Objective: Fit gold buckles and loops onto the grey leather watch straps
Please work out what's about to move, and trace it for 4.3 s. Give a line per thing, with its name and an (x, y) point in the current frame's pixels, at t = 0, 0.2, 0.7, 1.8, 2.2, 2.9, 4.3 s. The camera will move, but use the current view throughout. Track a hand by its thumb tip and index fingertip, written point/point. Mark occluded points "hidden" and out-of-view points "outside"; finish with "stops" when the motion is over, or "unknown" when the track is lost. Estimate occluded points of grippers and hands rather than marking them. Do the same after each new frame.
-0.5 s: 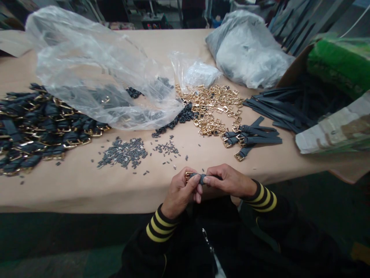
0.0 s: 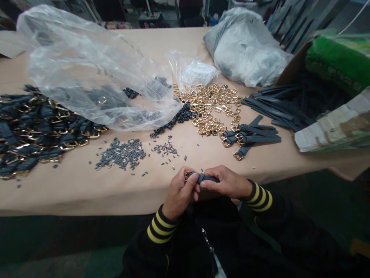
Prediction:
grey leather strap with gold buckle: (204, 178) (206, 180) (217, 163) (258, 131) stops
grey leather strap: hidden hidden hidden (261, 92) (204, 170) (203, 178) (203, 179)
left hand: (198, 175)/(196, 178) (199, 175)/(198, 182) (215, 166)/(214, 164) (208, 158)/(207, 156) (187, 159)/(188, 169) (187, 163)/(189, 170) (183, 168)/(182, 167)
right hand: (202, 185)/(205, 190) (204, 185)/(211, 194) (223, 164)/(223, 168) (270, 99)/(268, 101) (211, 173)/(213, 173) (195, 175)/(196, 174) (194, 175)/(195, 178)

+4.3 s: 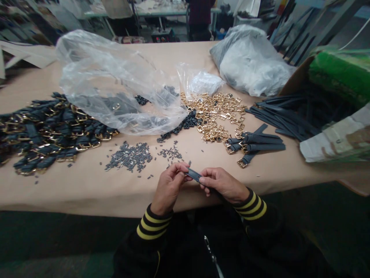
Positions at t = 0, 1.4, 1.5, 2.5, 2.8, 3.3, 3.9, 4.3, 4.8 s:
grey leather strap: (208, 185) (212, 169) (212, 170) (218, 181) (216, 179) (212, 173) (225, 162) (226, 162) (222, 164)
small grey keeper loop: hidden (185, 154) (187, 156) (205, 172) (202, 168) (205, 168) hidden hidden hidden
left hand: (188, 173)/(187, 172) (183, 153)/(183, 149) (187, 157)/(186, 152) (204, 174)/(206, 168) (199, 167)/(199, 166) (202, 164)/(203, 170) (200, 133)/(205, 130) (199, 128)/(201, 130) (209, 165)/(209, 170)
right hand: (199, 180)/(199, 183) (202, 164)/(203, 172) (202, 164)/(203, 173) (207, 175)/(210, 183) (206, 168)/(207, 175) (206, 169)/(207, 176) (222, 152)/(221, 155) (222, 152)/(221, 155) (208, 164)/(207, 164)

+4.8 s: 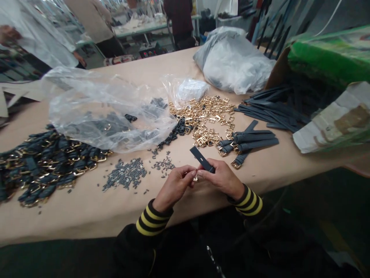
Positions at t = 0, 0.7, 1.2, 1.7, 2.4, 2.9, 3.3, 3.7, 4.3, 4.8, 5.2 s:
grey leather strap: (212, 170) (211, 181) (214, 181) (212, 194) (207, 188) (211, 190) (211, 190) (210, 191) (212, 192) (211, 201) (212, 203)
gold buckle: (195, 178) (195, 185) (194, 183) (190, 185) (203, 188) (203, 191) (206, 188) (204, 190) (205, 193) (204, 202) (201, 199)
left hand: (199, 174)/(201, 178) (194, 180)/(202, 183) (194, 184)/(193, 181) (187, 183)/(188, 181) (202, 188)/(202, 185) (202, 190)/(203, 192) (203, 187)/(202, 189) (202, 187)/(201, 189) (201, 193)/(204, 189) (202, 198)/(202, 203) (204, 203)/(200, 204)
right hand: (198, 173)/(199, 173) (202, 183)/(202, 183) (209, 178)/(206, 175) (212, 194)/(204, 191) (205, 190)/(204, 190) (206, 191)/(206, 193) (204, 190)/(206, 185) (205, 192)/(208, 194) (203, 194)/(212, 194) (206, 200)/(210, 201) (208, 201)/(210, 203)

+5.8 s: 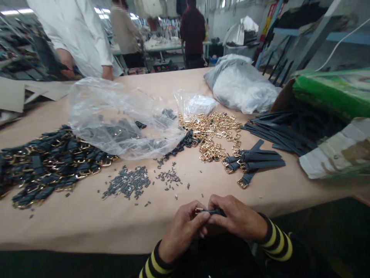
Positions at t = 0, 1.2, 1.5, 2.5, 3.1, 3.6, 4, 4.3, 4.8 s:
grey leather strap: (217, 212) (193, 182) (195, 182) (204, 187) (212, 209) (214, 214) (215, 217) (217, 215) (219, 212)
small grey keeper loop: hidden (185, 188) (187, 189) hidden (202, 208) (208, 214) (211, 216) (213, 215) (213, 212)
gold buckle: (199, 211) (174, 192) (176, 193) (189, 207) (187, 210) (191, 214) (193, 216) (199, 216) (200, 210)
small grey keeper loop: hidden (181, 153) (197, 176) (197, 203) (213, 208) (212, 214) (214, 217) (216, 215) (216, 213)
left hand: (210, 212)/(207, 219) (184, 188)/(183, 194) (185, 188)/(185, 194) (194, 201)/(199, 206) (201, 207)/(197, 211) (206, 212)/(202, 215) (208, 216)/(205, 219) (211, 217)/(208, 222) (211, 211)/(208, 216)
right hand: (210, 220)/(213, 216) (184, 153)/(182, 154) (199, 175)/(195, 175) (197, 205)/(195, 204) (217, 212)/(221, 215) (216, 219)/(219, 227) (214, 219)/(220, 226) (218, 219)/(219, 224) (218, 217)/(220, 222)

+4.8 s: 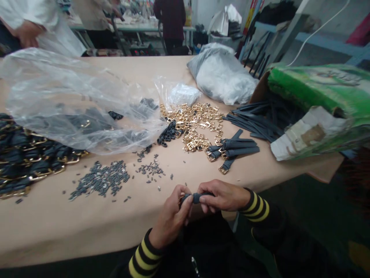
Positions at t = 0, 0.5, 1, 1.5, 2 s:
grey leather strap: (201, 198) (207, 188) (217, 179) (214, 184) (219, 182)
small grey keeper loop: (195, 198) (202, 189) hidden hidden hidden
gold buckle: (182, 198) (193, 189) (202, 177) (201, 187) hidden
small grey keeper loop: (198, 198) (204, 189) hidden hidden hidden
left hand: (193, 198)/(190, 202) (202, 189)/(202, 192) (209, 178)/(210, 181) (215, 189)/(209, 184) (215, 188)/(215, 184)
right hand: (199, 202)/(201, 206) (205, 194)/(207, 197) (213, 184)/(217, 186) (213, 188)/(217, 191) (218, 185)/(220, 188)

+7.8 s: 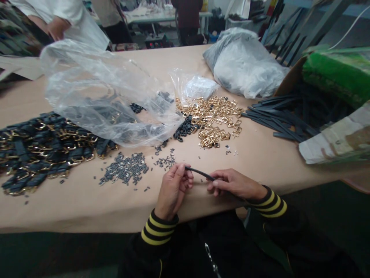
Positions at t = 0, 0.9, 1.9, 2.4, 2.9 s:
grey leather strap: (214, 180) (223, 190) (215, 183) (221, 178) (227, 177)
small grey keeper loop: hidden hidden hidden (179, 136) (197, 157)
left hand: (185, 166)/(189, 167) (202, 178)/(202, 182) (203, 179)/(208, 179) (180, 143)/(183, 143) (196, 157)/(196, 159)
right hand: (213, 182)/(208, 182) (211, 173)/(207, 174) (204, 182)/(203, 184) (209, 169)/(208, 174) (213, 169)/(213, 174)

